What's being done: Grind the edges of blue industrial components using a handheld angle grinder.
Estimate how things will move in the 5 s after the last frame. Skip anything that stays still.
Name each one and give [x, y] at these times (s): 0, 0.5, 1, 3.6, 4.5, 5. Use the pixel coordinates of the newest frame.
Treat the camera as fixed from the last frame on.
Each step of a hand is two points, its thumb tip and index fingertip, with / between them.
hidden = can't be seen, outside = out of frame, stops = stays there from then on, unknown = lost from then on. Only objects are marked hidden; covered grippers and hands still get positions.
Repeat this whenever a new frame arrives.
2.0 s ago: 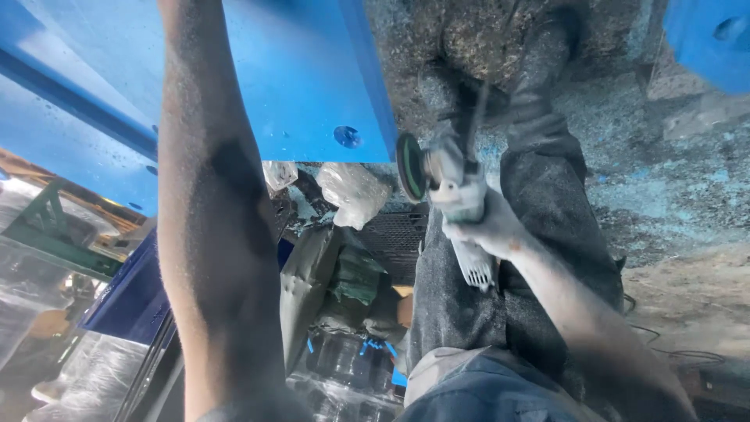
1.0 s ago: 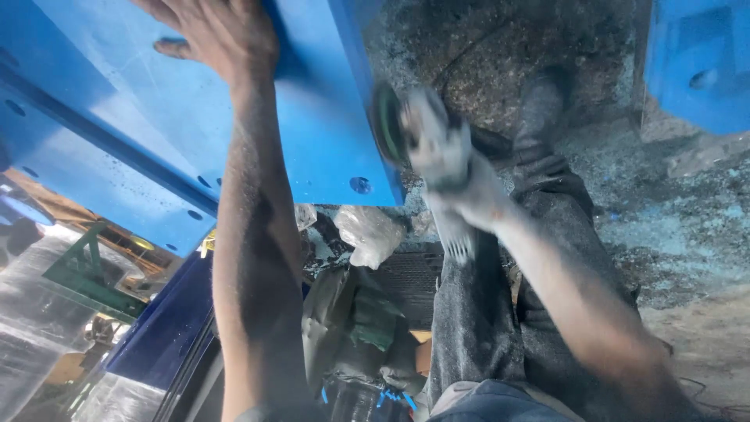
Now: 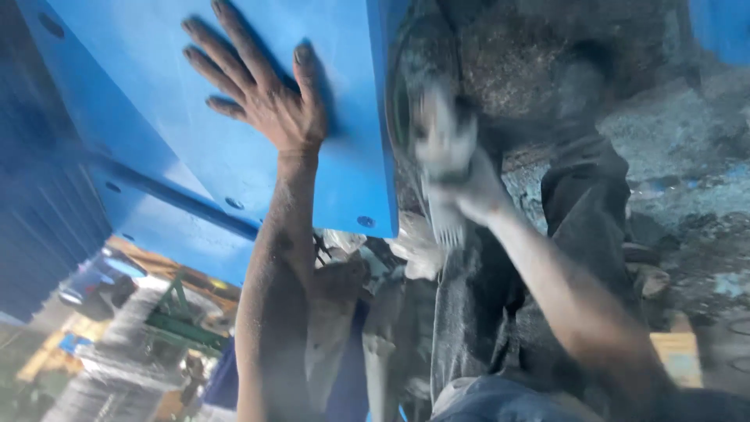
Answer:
angle grinder: [443, 152] [456, 93] [458, 85] [526, 248] [508, 234] [495, 234]
left hand: [307, 61]/[227, 29] [316, 55]/[234, 15] [317, 60]/[233, 10] [320, 50]/[261, 49] [307, 61]/[236, 50] [293, 68]/[224, 60]
right hand: [427, 193]/[430, 149] [434, 140]/[440, 75] [435, 123]/[439, 68] [513, 276]/[516, 249] [498, 252]/[485, 211] [488, 260]/[481, 214]

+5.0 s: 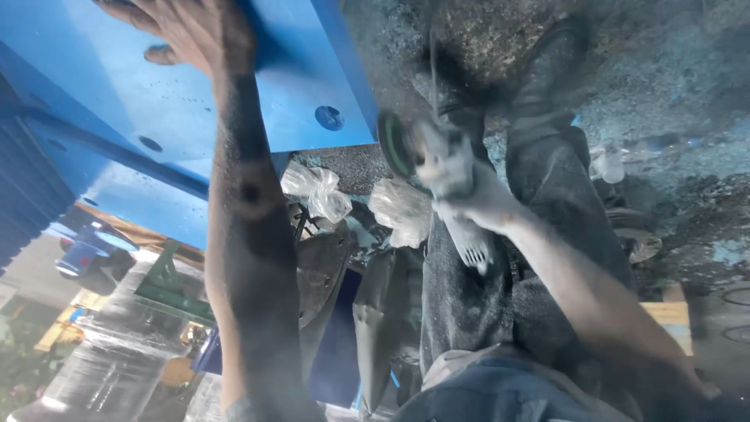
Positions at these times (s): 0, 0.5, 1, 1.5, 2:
angle grinder: [446, 176] [448, 166] [406, 72] [394, 27] [393, 67]
right hand: [437, 205]/[433, 155] [440, 198]/[438, 171] [387, 113]/[388, 48] [369, 57]/outside [372, 93]/[386, 17]

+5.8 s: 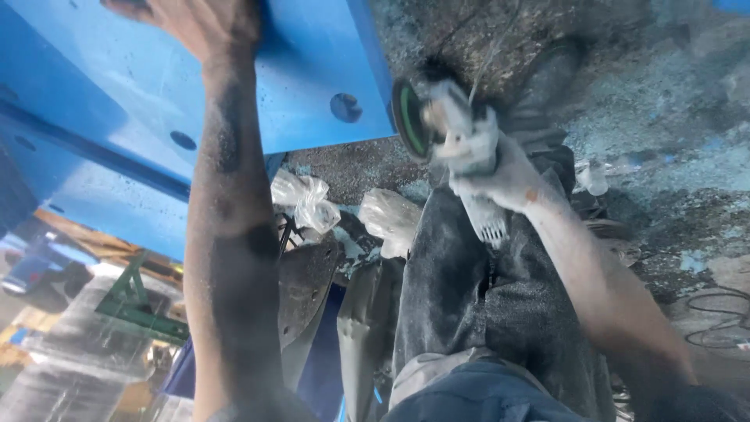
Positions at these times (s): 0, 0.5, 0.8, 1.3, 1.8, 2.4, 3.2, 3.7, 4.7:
angle grinder: [469, 155] [460, 178] [444, 60] [461, 180] [432, 62] outside [400, 88] [414, 0] [586, 28]
blue plate with corner holes: [199, 47] [199, 47] [199, 47] [199, 47] [199, 47] [199, 47] [199, 47] [199, 47] outside
right hand: [454, 185]/[451, 141] [449, 210]/[445, 179] [421, 105]/[421, 53] [447, 209]/[447, 180] [412, 104]/[411, 33] [385, 42]/[387, 0] [381, 105]/[390, 41] [383, 39]/[385, 5] [570, 47]/[549, 22]

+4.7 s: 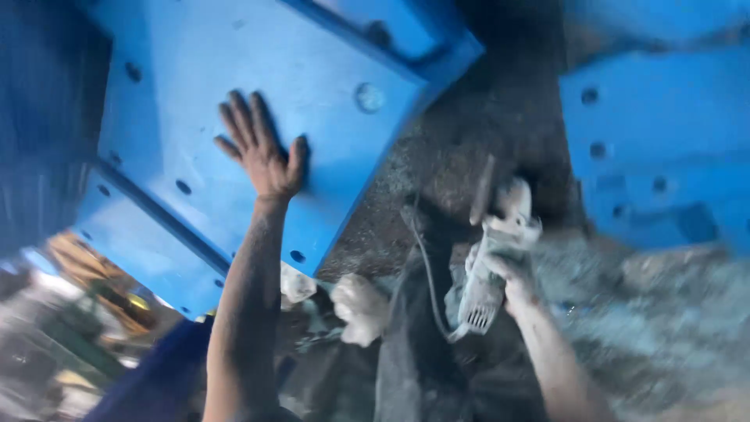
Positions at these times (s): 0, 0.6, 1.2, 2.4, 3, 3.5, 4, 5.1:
angle grinder: [499, 252] [535, 286] [559, 278] [661, 228] [575, 218] [498, 257] [454, 309] [512, 329]
blue plate with corner holes: [272, 111] [283, 116] [316, 81] [274, 71] [277, 139] stops
blue plate with corner holes: [135, 111] [135, 111] [135, 111] [135, 111] [135, 111] [135, 111] [255, 236] [254, 300]
left hand: [299, 133]/[247, 96] [244, 210]/[226, 227] [327, 232]/[346, 203] [323, 158]/[283, 192] [312, 182]/[281, 186] [372, 279]/[344, 270] [327, 219]/[310, 202] [340, 267]/[331, 259]
right hand: [489, 260]/[484, 240] [525, 292]/[520, 270] [565, 288]/[548, 260] [653, 243]/[637, 223] [576, 232]/[565, 220] [498, 270]/[493, 252] [451, 317]/[452, 294] [511, 344]/[504, 317]

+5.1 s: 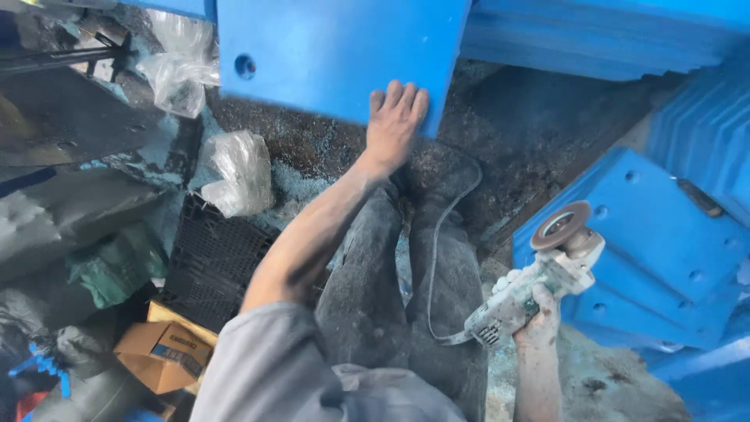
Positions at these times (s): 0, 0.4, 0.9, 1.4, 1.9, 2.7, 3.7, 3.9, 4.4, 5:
angle grinder: [540, 281] [572, 326] [636, 392] hidden hidden hidden hidden hidden hidden hidden
left hand: [411, 116]/[419, 99] [386, 149]/[355, 74] unknown
right hand: [539, 291]/[528, 269] [576, 334]/[565, 295] [636, 405]/[632, 345] outside unknown

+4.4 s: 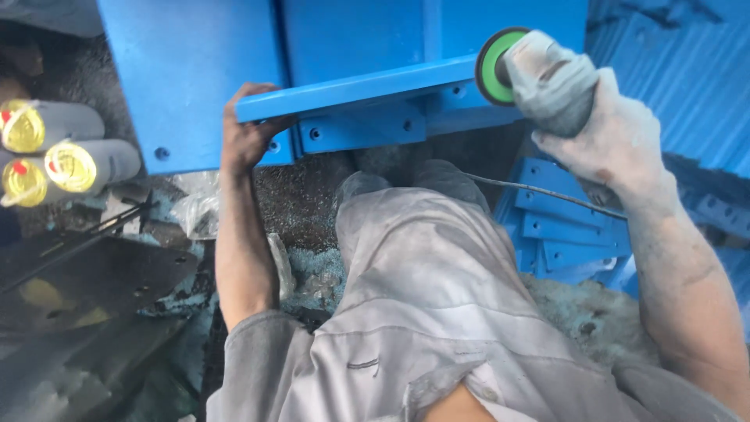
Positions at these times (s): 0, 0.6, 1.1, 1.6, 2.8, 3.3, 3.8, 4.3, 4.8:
angle grinder: [559, 96] [604, 91] [382, 69] [459, 55] [575, 123] [555, 116] [531, 108] [502, 98] [422, 85]
blue plate with corner holes: [369, 88] [378, 89] [381, 85] [378, 94] [401, 75] [408, 110] [411, 48] [381, 52] [386, 44]
left hand: [292, 116]/[280, 96] [296, 116]/[279, 100] [307, 115]/[289, 95] [308, 120]/[291, 98] [435, 72]/[439, 46] [448, 64]/[447, 27] [357, 153]/[338, 135] [349, 158]/[334, 150] [348, 154]/[340, 138]
right hand: [538, 139]/[591, 88] [580, 123]/[632, 69] [386, 126]/[403, 44] [457, 105]/[474, 37] [570, 137]/[566, 114] unknown

